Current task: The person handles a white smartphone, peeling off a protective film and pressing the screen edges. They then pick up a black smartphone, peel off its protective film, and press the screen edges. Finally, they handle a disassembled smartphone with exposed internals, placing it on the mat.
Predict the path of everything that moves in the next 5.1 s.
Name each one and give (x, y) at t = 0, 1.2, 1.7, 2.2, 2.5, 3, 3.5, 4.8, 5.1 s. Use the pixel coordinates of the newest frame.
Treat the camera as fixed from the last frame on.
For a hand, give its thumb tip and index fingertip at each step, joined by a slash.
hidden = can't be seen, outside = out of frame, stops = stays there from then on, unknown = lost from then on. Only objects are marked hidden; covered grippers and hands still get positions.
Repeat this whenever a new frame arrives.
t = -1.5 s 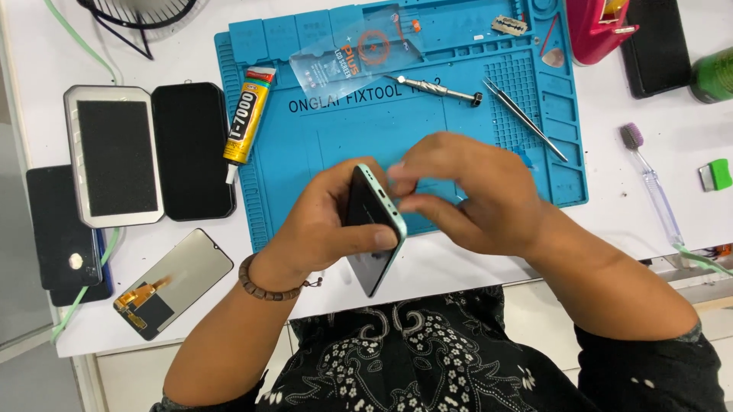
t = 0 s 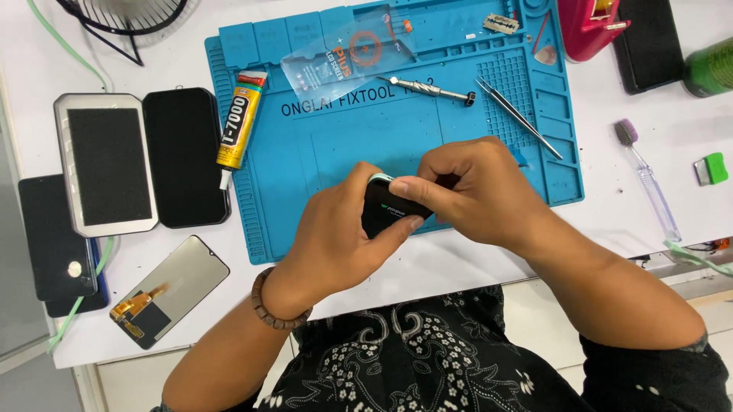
black-screen smartphone with pale frame: (393, 208) (396, 233) (397, 232) (402, 239) (391, 232) (389, 233) (387, 226) (384, 226) (380, 226)
left hand: (418, 223)/(382, 202) (429, 235)/(385, 221) (426, 239)/(395, 209) (435, 245)/(403, 215) (423, 227)/(378, 214) (421, 226)/(390, 205) (416, 217)/(378, 206) (415, 215)/(384, 201) (414, 213)/(372, 206)
right hand: (395, 183)/(433, 212) (393, 179)/(432, 202) (384, 175)/(436, 198) (384, 166)/(396, 215) (440, 148)/(421, 125) (390, 176)/(388, 185) (454, 153)/(447, 121) (394, 175)/(389, 174) (392, 172)/(394, 183)

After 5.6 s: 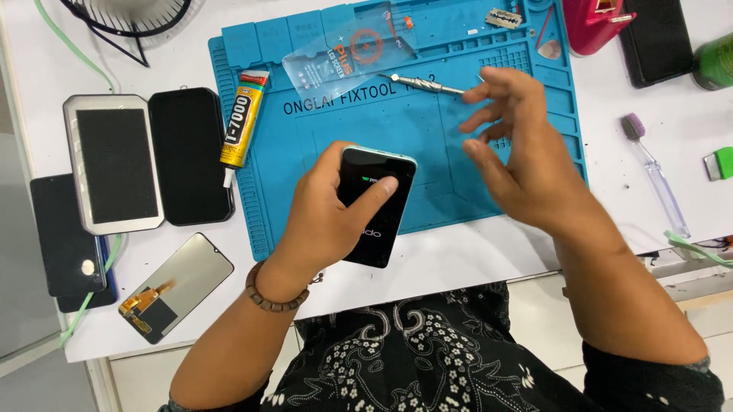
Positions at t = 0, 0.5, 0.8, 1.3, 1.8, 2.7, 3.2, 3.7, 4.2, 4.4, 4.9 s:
black-screen smartphone with pale frame: (374, 206) (389, 158) (426, 159) (385, 157) (378, 159) (376, 156) (367, 149) (367, 148) (368, 129) (365, 128) (368, 134)
left hand: (391, 180)/(373, 171) (276, 145)/(327, 132) (339, 153)/(384, 140) (363, 177)/(375, 117) (356, 177)/(371, 132) (353, 172)/(366, 127) (346, 162)/(353, 115) (360, 173)/(350, 131) (379, 194)/(351, 103) (382, 199)/(338, 100) (389, 203)/(336, 103)
right hand: (471, 143)/(486, 78) (495, 124)/(427, 140) (519, 91)/(448, 106) (638, 10)/(645, 20) (618, 10)/(614, 27) (620, 35)/(616, 36) (619, 19)/(605, 40) (626, 22)/(608, 47) (602, 40)/(601, 51) (638, 28)/(637, 30) (416, 205)/(418, 217)

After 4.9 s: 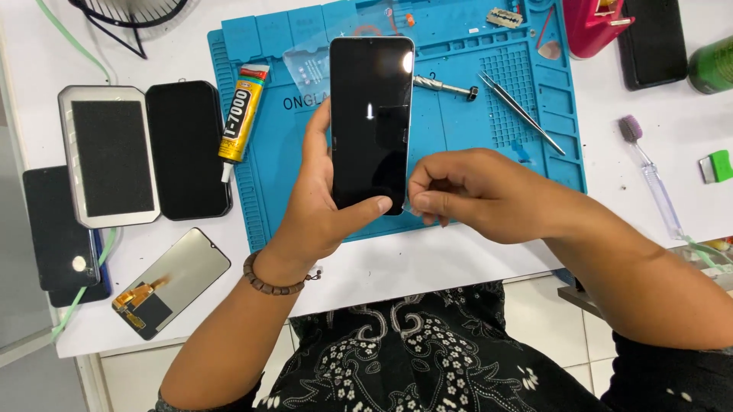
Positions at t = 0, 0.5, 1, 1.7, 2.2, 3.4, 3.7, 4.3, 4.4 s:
black-screen smartphone with pale frame: (371, 126) (375, 128) (379, 131) (377, 132) (377, 140) (376, 141) (384, 151) (392, 159) (392, 160)
left hand: (391, 197)/(339, 95) (395, 204)/(342, 96) (405, 212)/(346, 96) (400, 219)/(351, 98) (388, 236)/(365, 102) (378, 180)/(360, 112) (391, 189)/(366, 101) (399, 182)/(379, 116) (397, 182)/(375, 115)
right hand: (419, 199)/(420, 212) (412, 209)/(417, 218) (412, 212)/(420, 223) (413, 227)/(421, 231) (389, 244)/(399, 230) outside/(686, 31) (625, 11)/(634, 16) (629, 18)/(633, 27) (622, 26)/(623, 34)

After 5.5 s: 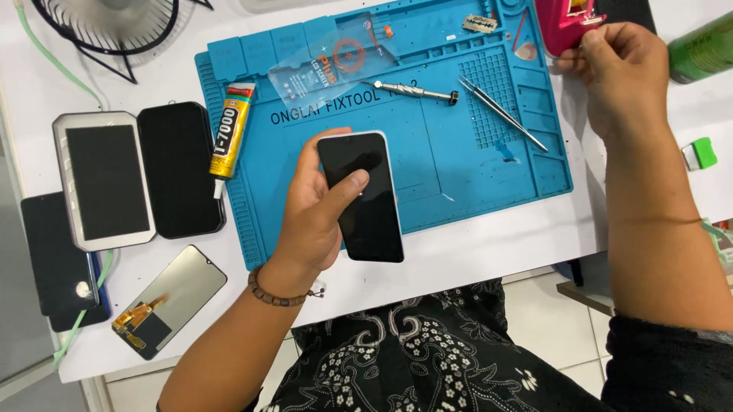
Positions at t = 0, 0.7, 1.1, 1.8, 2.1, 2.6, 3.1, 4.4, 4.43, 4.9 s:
black-screen smartphone with pale frame: (362, 196) (354, 227) (358, 218) (353, 210) (346, 210) (334, 206) (325, 220) (340, 153) (347, 149) (401, 169)
left hand: (363, 174)/(348, 135) (350, 193)/(383, 172) (367, 196)/(370, 170) (381, 196)/(358, 187) (376, 200)/(345, 198) (356, 219)/(330, 195) (355, 246)/(330, 213) (248, 179)/(284, 102) (245, 175)/(289, 107) (348, 183)/(386, 157)
right hand: (588, 31)/(585, 43) (473, 124)/(477, 127) (402, 205)/(402, 205) (397, 197)/(400, 201) (391, 207)/(399, 210) (370, 246)/(375, 208) (368, 241)/(365, 239) (427, 147)/(359, 157) (435, 133)/(366, 151) (481, 68)/(412, 96)

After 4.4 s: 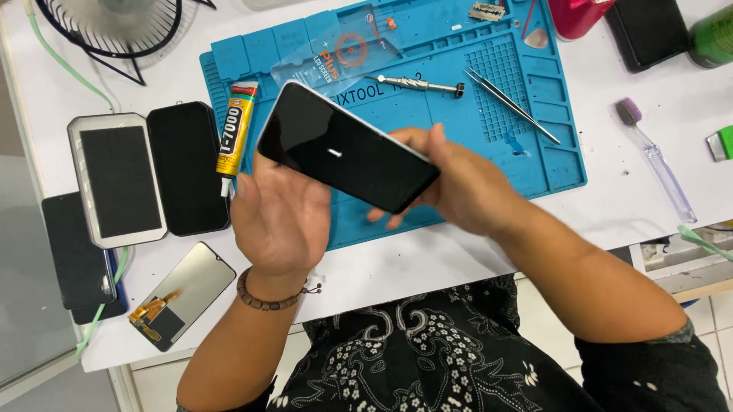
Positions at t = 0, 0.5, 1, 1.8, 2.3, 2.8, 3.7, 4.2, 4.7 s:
black-screen smartphone with pale frame: (348, 147) (402, 166) (358, 146) (352, 144) (344, 149) (337, 141) (341, 138) (344, 144) (327, 146)
left hand: (244, 175)/(290, 105) (348, 181)/(389, 153) (351, 177)/(356, 118) (342, 172)/(347, 117) (331, 162)/(342, 120) (331, 160)/(341, 116) (369, 200)/(321, 107) (372, 201)/(317, 112) (350, 186)/(308, 112)
right hand: (435, 130)/(368, 148) (482, 61)/(414, 91) outside/(630, 5) (612, 8)/(610, 10) outside/(602, 28) (607, 24)/(599, 30) (395, 213)/(396, 220) (391, 218)/(402, 222) (380, 221)/(400, 202)

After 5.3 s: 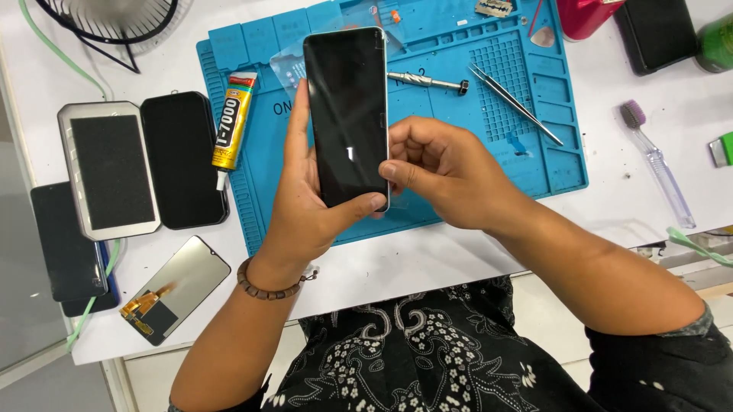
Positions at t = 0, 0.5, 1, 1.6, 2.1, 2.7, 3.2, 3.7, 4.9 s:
black-screen smartphone with pale frame: (348, 121) (324, 113) (318, 124) (355, 169) (393, 247) (400, 217) (414, 171) (412, 188) (409, 168)
detached LCD panel with orange flex cable: (175, 290) (175, 290) (175, 290) (175, 290) (175, 290) (175, 290) (185, 280) (154, 319) (332, 218)
yellow T-7000 glue tube: (233, 124) (233, 124) (233, 124) (233, 124) (233, 124) (233, 124) (233, 124) (233, 124) (146, 278)
left hand: (384, 197)/(302, 84) (375, 196)/(269, 82) (367, 213)/(266, 88) (363, 293)/(316, 104) (378, 284)/(375, 175) (265, 280)/(205, 223) (200, 309)/(174, 259) (171, 347)/(102, 287) (151, 305)/(126, 279)
right hand: (383, 168)/(387, 165) (385, 200)/(384, 202) (386, 212)/(384, 210) (354, 263)/(398, 252) (421, 276)/(433, 234) (429, 250)/(407, 159) (432, 202)/(436, 125) (422, 218)/(428, 173) (377, 263)/(332, 244)

